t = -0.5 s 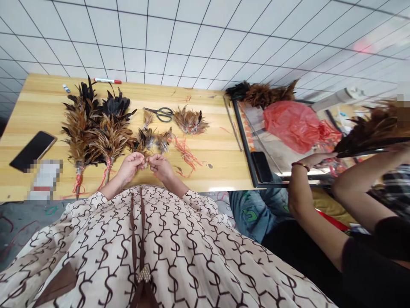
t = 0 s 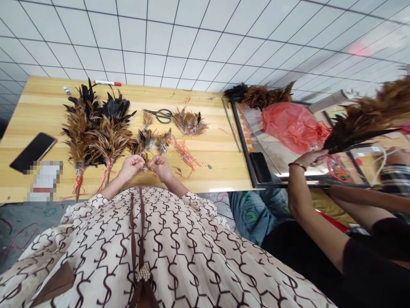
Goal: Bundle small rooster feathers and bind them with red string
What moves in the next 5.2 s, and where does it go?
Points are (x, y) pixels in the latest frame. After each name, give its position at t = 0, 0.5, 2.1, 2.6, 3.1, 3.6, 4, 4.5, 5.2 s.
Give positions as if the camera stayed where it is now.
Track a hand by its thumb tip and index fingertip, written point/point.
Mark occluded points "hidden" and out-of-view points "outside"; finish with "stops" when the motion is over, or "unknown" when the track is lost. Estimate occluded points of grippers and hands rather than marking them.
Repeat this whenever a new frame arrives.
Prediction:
left hand: (146, 164)/(143, 163) (149, 160)/(143, 164) (148, 163)/(142, 163) (147, 163)/(142, 164) (150, 164)/(145, 164) (148, 164)/(144, 164) (152, 158)/(150, 158) (154, 162)/(149, 158) (149, 163)/(147, 160)

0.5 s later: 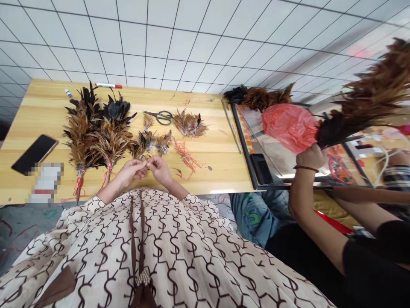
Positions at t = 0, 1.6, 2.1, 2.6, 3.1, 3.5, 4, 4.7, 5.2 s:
left hand: (149, 162)/(143, 166) (148, 165)/(142, 165) (147, 165)/(142, 165) (150, 166)/(145, 166) (148, 165)/(144, 166) (152, 159)/(150, 159) (154, 163)/(149, 160) (149, 164)/(147, 162) (146, 163)/(144, 163)

